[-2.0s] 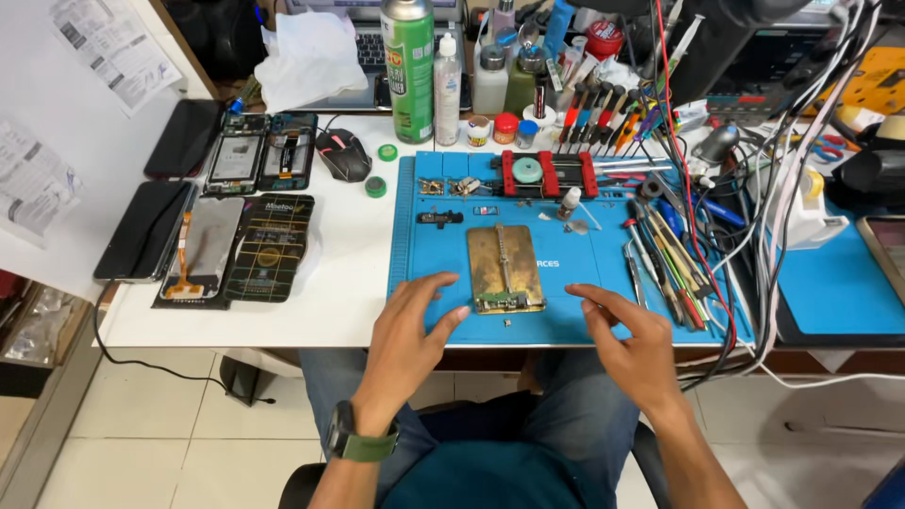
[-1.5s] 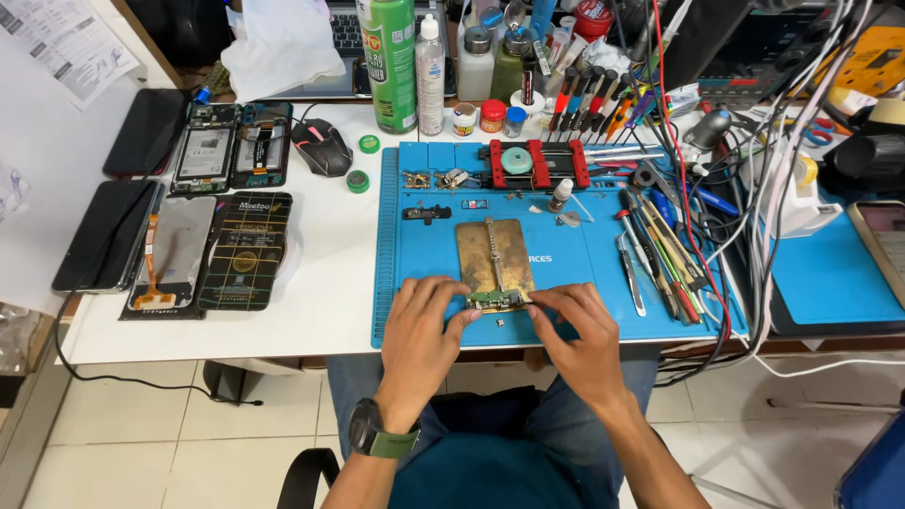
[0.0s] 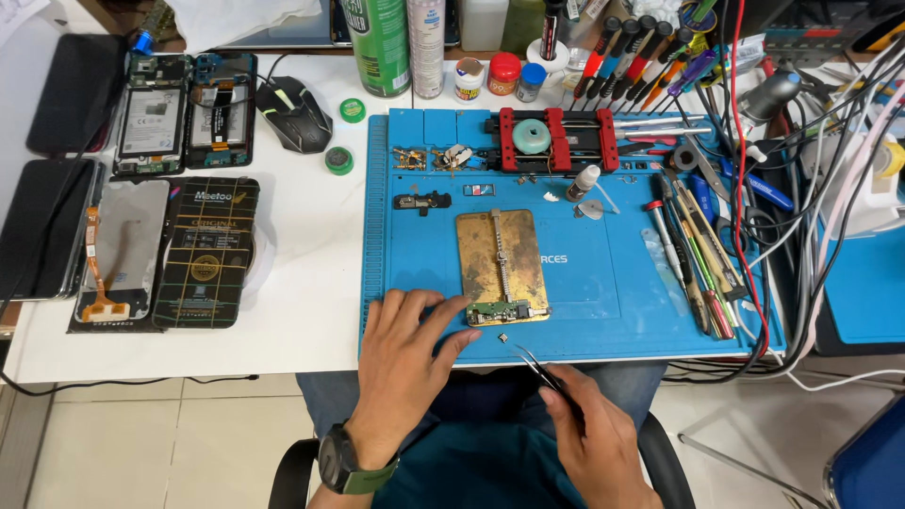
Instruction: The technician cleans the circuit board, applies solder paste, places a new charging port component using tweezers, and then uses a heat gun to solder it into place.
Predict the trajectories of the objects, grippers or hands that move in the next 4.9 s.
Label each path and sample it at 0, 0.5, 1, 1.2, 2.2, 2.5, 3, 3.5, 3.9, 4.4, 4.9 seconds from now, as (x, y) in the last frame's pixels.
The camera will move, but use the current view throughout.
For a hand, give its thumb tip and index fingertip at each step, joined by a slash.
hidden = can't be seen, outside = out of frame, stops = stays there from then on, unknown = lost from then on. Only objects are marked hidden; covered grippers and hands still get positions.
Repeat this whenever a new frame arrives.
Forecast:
black curved tweezers: (546, 376) (534, 358) (492, 201) (514, 200) (607, 273) (600, 278) stops
tiny metal charging port: (502, 336) (505, 334) (462, 201) stops
black toothbrush: hidden hidden hidden hidden hidden hidden hidden (532, 324) (544, 381) (531, 361) (507, 337)
right hand: (551, 406)/(553, 376) (548, 391)/(550, 375) (508, 217)/(508, 208) (525, 220)/(524, 199) (607, 299)/(612, 279) (683, 255)/(693, 247) (696, 269)/(711, 267) (555, 388)/(568, 333) (583, 445)/(573, 391) (568, 432)/(565, 383) (538, 397)/(539, 354)

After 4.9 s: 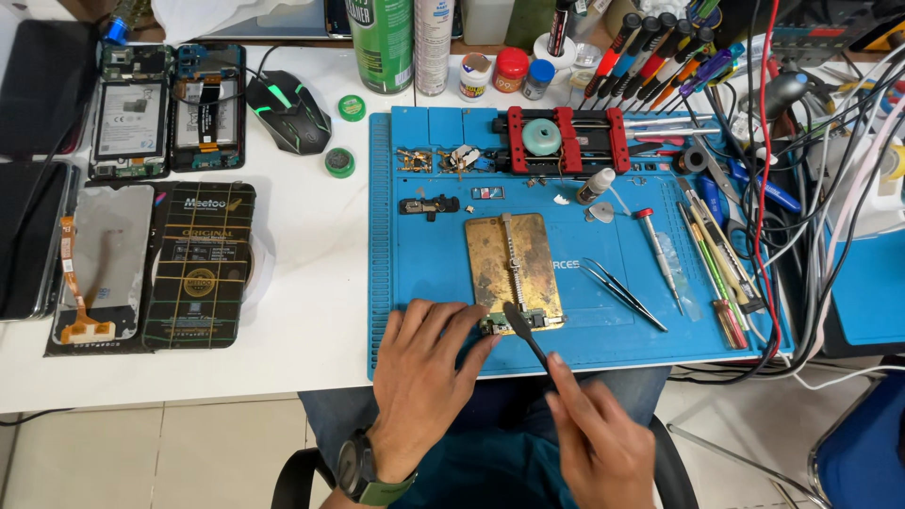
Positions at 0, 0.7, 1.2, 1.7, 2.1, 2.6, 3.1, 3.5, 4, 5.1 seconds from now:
brass board holder with green circuit board: (513, 271) (513, 271) (513, 271) (511, 275) (523, 301) (521, 198) (599, 230) (626, 249) (635, 255) (626, 260)
black toothbrush: (547, 363) (554, 368) (665, 271) (678, 274) stops
left hand: (496, 349)/(485, 317) (496, 350)/(488, 318) (474, 326)/(445, 263) (461, 307)/(445, 268) (442, 296)/(474, 293) (451, 204)/(546, 166) (483, 251)/(648, 202) (505, 284)/(659, 235) (515, 290)/(650, 250) (510, 297)/(653, 257)
right hand: (556, 408)/(557, 365) (571, 425)/(570, 380) (675, 311)/(677, 279) (562, 336)/(550, 328) (589, 348)/(574, 352) (592, 330)/(609, 271) (685, 353)/(696, 313) (701, 369)/(723, 328) (717, 379)/(729, 337) (715, 388)/(726, 339)

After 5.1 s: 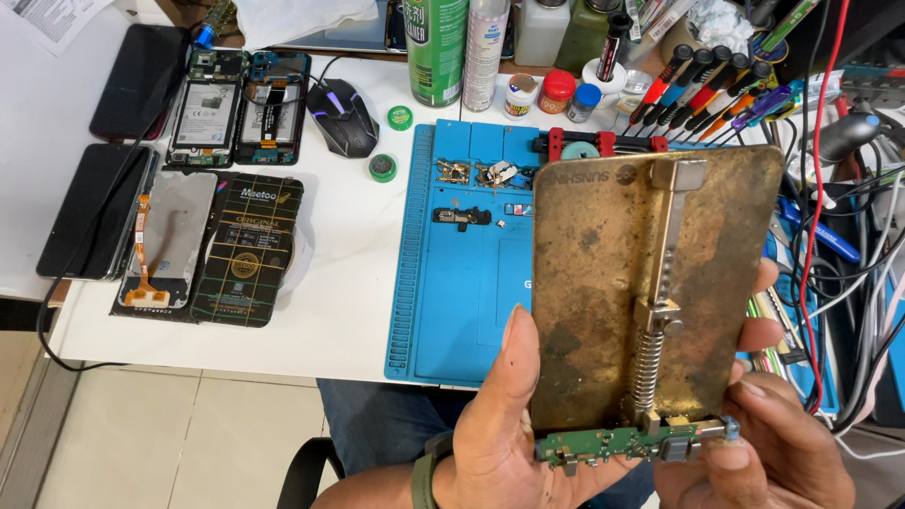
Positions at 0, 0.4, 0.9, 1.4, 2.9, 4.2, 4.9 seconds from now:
brass board holder with green circuit board: (651, 300) (647, 301) (627, 297) (641, 285) (527, 293) (529, 280) (529, 280)
green-handled soldering iron: hidden hidden hidden hidden (799, 352) (573, 412) (579, 407)
left hand: (523, 324)/(676, 301) (523, 326)/(675, 300) (526, 286)/(685, 254) (541, 296)/(635, 256) (499, 371)/(477, 311) (500, 356)/(479, 313) (504, 350)/(482, 296)
right hand: (735, 445)/(753, 395) (725, 440)/(752, 391) (734, 437)/(743, 404) (721, 420)/(739, 390) (748, 418)/(739, 398) (545, 393)/(562, 377) (550, 395)/(563, 371)

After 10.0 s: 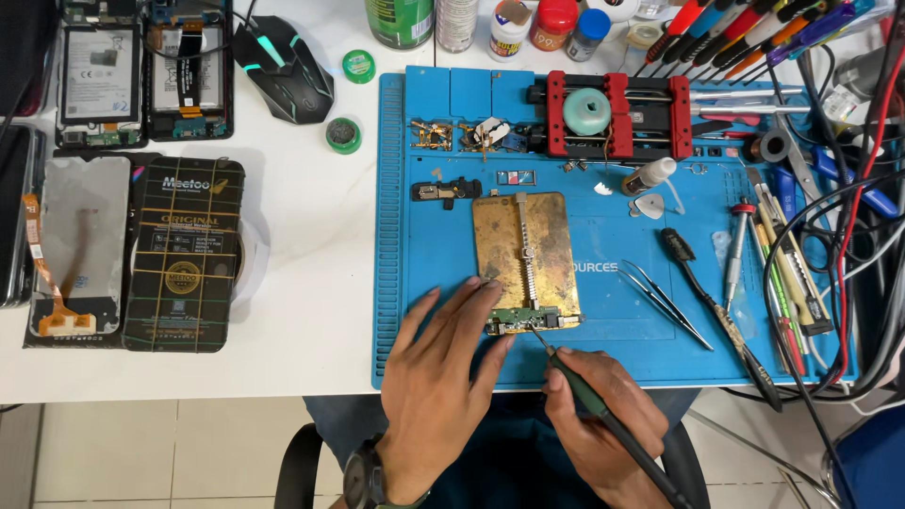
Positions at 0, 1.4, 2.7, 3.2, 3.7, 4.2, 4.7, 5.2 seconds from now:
green-handled soldering iron: (588, 397) (588, 398) (589, 398) (587, 396) (590, 395) (670, 385) (664, 389) (662, 390)
left hand: (512, 350)/(502, 298) (510, 351)/(497, 301) (510, 353)/(500, 303) (512, 351)/(499, 303) (509, 353)/(499, 303) (528, 375)/(542, 347) (524, 375)/(528, 346) (530, 383)/(533, 345)
right hand: (554, 396)/(568, 364) (550, 392)/(564, 362) (550, 383)/(562, 359) (549, 385)/(561, 358) (553, 384)/(565, 357) (649, 371)/(654, 350) (641, 374)/(645, 353) (637, 375)/(642, 354)

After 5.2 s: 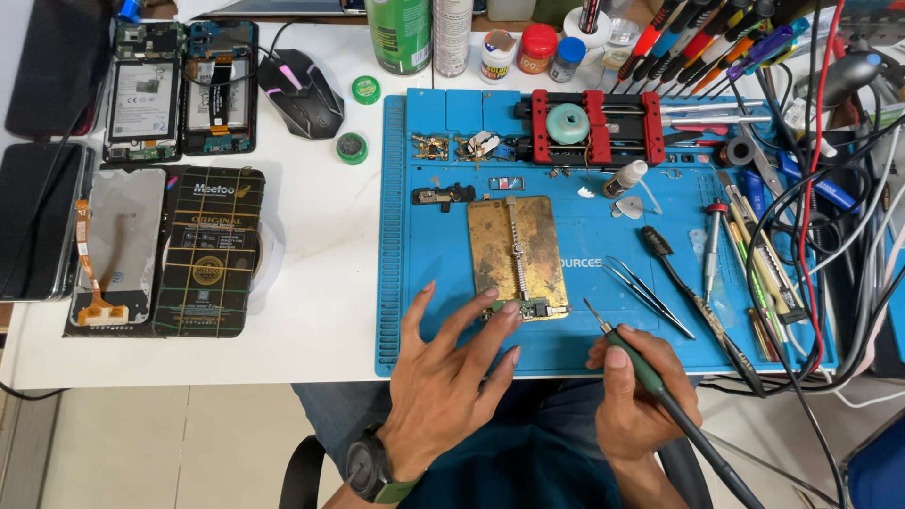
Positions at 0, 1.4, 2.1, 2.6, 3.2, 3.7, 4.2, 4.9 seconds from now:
black curved tweezers: (648, 297) (648, 297) (648, 297) (648, 297) (648, 297) (712, 253) (738, 270) hidden
silver screwdriver with red cap: (710, 253) (710, 253) (710, 253) (710, 253) (710, 253) (737, 232) (746, 247) hidden
left hand: (520, 362)/(520, 321) (511, 328)/(454, 265) (510, 322)/(458, 259) (514, 321)/(463, 260) (514, 324)/(455, 273) (502, 330)/(464, 282) (501, 330)/(462, 276) (504, 315)/(480, 270)
right hand: (620, 356)/(625, 339) outside unknown

